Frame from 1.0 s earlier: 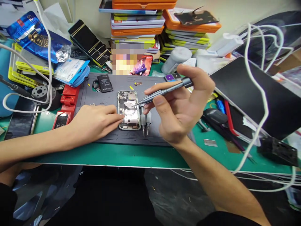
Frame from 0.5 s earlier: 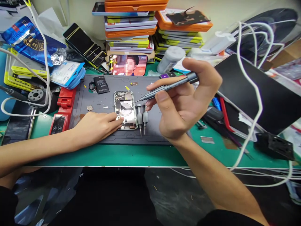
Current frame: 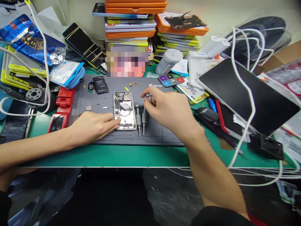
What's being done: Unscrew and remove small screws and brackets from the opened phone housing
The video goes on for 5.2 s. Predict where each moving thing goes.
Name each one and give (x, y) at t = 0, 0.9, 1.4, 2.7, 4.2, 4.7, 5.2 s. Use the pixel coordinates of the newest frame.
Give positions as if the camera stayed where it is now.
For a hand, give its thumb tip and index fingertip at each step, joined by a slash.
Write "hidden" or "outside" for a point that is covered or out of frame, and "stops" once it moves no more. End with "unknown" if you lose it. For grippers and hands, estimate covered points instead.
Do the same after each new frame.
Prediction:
slim silver precision screwdriver: (152, 104) (153, 117) (154, 126) hidden hidden hidden hidden
stubby dark gray screwdriver: (139, 118) (139, 118) (139, 121) (132, 113) (134, 113) (141, 108) (133, 112)
left hand: (117, 127)/(117, 122) (115, 130)/(112, 129) (115, 130)/(111, 129) (115, 129)/(111, 128) (117, 130)/(115, 125) (117, 129)/(111, 128) (116, 127)/(107, 128)
right hand: (149, 99)/(144, 97) (133, 112)/(142, 115) (132, 114)/(140, 116) (133, 114)/(123, 100) (131, 119)/(124, 104) (138, 113)/(138, 92) (131, 117)/(125, 106)

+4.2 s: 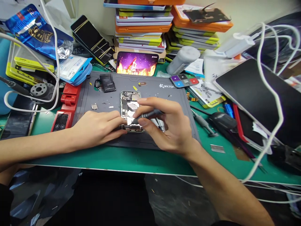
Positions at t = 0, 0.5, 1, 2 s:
stubby dark gray screwdriver: (148, 116) (157, 110) (146, 114) (146, 119)
left hand: (124, 131)/(122, 125) (124, 130)/(117, 128) (123, 128)/(113, 129) (123, 129)/(113, 129)
right hand: (141, 121)/(136, 104) (151, 115)/(154, 91) (141, 119)/(137, 106) (137, 125)/(135, 120)

